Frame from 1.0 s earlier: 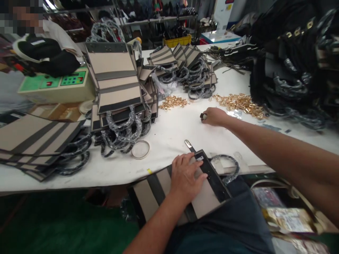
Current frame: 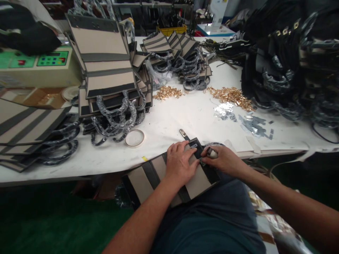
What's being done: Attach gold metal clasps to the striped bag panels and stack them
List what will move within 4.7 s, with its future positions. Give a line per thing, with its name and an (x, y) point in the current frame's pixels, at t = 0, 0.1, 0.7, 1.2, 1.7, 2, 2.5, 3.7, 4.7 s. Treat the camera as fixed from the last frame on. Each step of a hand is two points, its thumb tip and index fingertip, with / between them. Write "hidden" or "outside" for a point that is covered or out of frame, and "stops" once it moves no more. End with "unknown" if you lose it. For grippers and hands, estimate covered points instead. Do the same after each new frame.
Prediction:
striped black and beige bag panel with handles: (169, 179) (169, 179) (169, 178) (170, 178) (170, 177) (169, 174) (167, 171) (169, 164) (177, 156)
cloth-wrapped metal hand tool: (211, 152) (211, 153) (208, 156) (213, 160) (229, 144) (226, 183) (219, 187) (207, 177) (212, 170)
small silver backing plate: (202, 159) (202, 160) (199, 159) (201, 163) (207, 142) stops
left hand: (198, 160)/(196, 150) (197, 160)/(197, 150) (200, 160)/(196, 150) (198, 159)/(196, 149) (199, 159)/(197, 148) (200, 157)/(197, 148) (200, 156)/(196, 148) (199, 153)/(196, 146) (198, 151)/(196, 145)
right hand: (203, 159)/(202, 158) (202, 158)/(202, 158) (202, 158)/(201, 156) (205, 163)/(208, 165) (215, 148)/(218, 146) (214, 166)/(208, 164) (212, 168)/(204, 173) (199, 161)/(197, 173) (201, 159)/(207, 171)

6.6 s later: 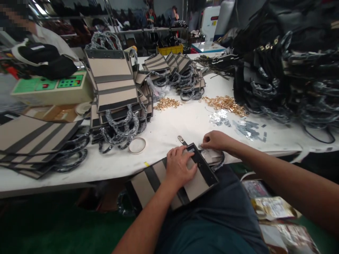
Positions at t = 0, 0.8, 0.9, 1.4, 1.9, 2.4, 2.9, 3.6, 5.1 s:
striped black and beige bag panel with handles: (172, 183) (171, 184) (171, 184) (171, 182) (171, 182) (171, 183) (173, 181) (173, 179) (177, 191)
cloth-wrapped metal hand tool: (208, 140) (209, 159) (209, 159) (208, 161) (209, 164) (219, 153) (212, 142) (200, 136) (195, 141)
small silver backing plate: (201, 147) (200, 164) (200, 164) (200, 165) (199, 165) (199, 165) (198, 165) (199, 164) (201, 166)
left hand: (195, 164)/(194, 154) (194, 165)/(194, 155) (193, 165)/(194, 155) (196, 163)/(194, 154) (198, 163)/(194, 154) (198, 164)/(194, 154) (198, 165)/(194, 154) (198, 163)/(196, 154) (189, 151)/(183, 154)
right hand: (202, 145)/(206, 146) (202, 163)/(206, 168) (202, 163)/(207, 168) (201, 163)/(207, 169) (202, 164)/(200, 162) (205, 152)/(204, 153) (209, 131)/(211, 141) (196, 127)/(201, 137) (189, 134)/(196, 144)

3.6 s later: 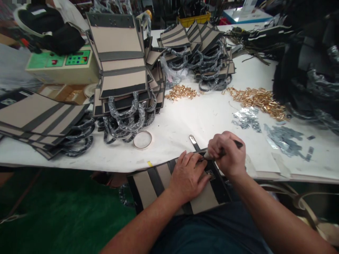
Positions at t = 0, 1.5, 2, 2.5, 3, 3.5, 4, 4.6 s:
striped black and beige bag panel with handles: (178, 189) (180, 203) (180, 202) (179, 202) (180, 197) (181, 199) (182, 195) (182, 196)
cloth-wrapped metal hand tool: (222, 150) (215, 157) (202, 162) (210, 160) (214, 159) (220, 155) stops
small silver backing plate: (210, 175) (213, 178) (212, 178) (211, 177) (213, 179) (215, 181) (215, 179) (215, 178)
left hand: (212, 176)/(209, 163) (201, 158)/(193, 160) unknown
right hand: (219, 136)/(224, 150) (209, 146)/(216, 160) (189, 159)/(197, 169) (205, 148)/(215, 163) (207, 152)/(214, 164) (208, 147)/(214, 158) stops

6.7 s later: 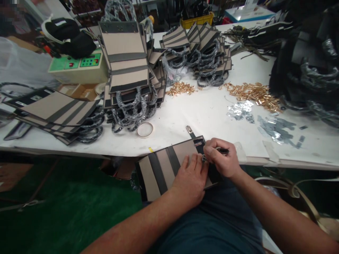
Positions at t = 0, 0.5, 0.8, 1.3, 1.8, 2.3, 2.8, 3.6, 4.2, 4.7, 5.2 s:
striped black and beige bag panel with handles: (175, 169) (176, 171) (176, 172) (176, 175) (175, 173) (173, 172) (176, 171) (145, 203) outside (195, 202) (188, 162)
cloth-wrapped metal hand tool: (217, 152) (219, 151) (218, 148) (204, 151) (213, 151) (201, 154) (218, 148) hidden (330, 232) (315, 216) (210, 212)
left hand: (206, 187)/(208, 161) (206, 191)/(208, 163) (206, 192)/(208, 163) (204, 191)/(209, 165) (203, 192)/(207, 166) (204, 191)/(207, 165) (203, 192)/(205, 167) (161, 194)/(170, 170) unknown
right hand: (206, 148)/(213, 158) (229, 135)/(232, 145) (228, 132)/(231, 140) (191, 148)/(200, 157) (203, 142)/(210, 155) (188, 151)/(196, 160) (204, 143)/(213, 154) unknown

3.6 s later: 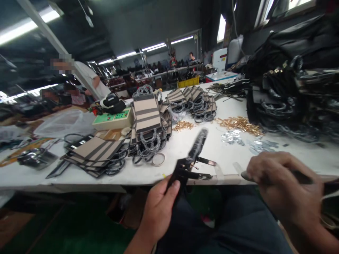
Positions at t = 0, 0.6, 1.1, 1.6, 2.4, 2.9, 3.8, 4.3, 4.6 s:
striped black and beige bag panel with handles: (172, 190) (179, 213) (201, 189) (198, 180) (196, 178) (194, 174) (196, 176) stops
cloth-wrapped metal hand tool: (275, 176) (245, 175) (262, 184) (224, 224) (204, 147) (193, 146) (189, 148) stops
left hand: (180, 183)/(184, 172) (151, 196)/(158, 173) (183, 165)/(184, 160) (188, 164)/(183, 157) (187, 162)/(187, 157) stops
right hand: (260, 158)/(261, 173) (223, 162)/(218, 162) (239, 162)/(239, 165) (223, 235)/(211, 216) (202, 129)/(203, 135) (189, 132)/(190, 135) (182, 138)/(184, 139) stops

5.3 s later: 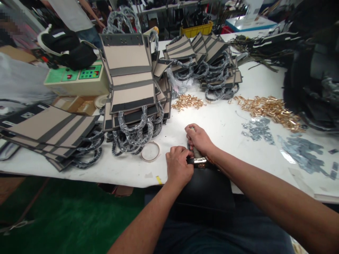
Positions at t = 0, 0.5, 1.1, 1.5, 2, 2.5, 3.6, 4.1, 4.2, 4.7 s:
striped black and beige bag panel with handles: (204, 188) (205, 190) (202, 190) (203, 192) (204, 192) (204, 195) hidden hidden hidden outside
cloth-wrapped metal hand tool: (195, 146) (199, 146) (196, 146) (198, 147) (198, 147) (234, 132) hidden hidden hidden (287, 228)
right hand: (185, 128)/(187, 130) (192, 129)/(193, 127) (189, 133)/(191, 128) (191, 133)/(192, 128) (191, 132)/(191, 128) (241, 110)/(242, 101) unknown

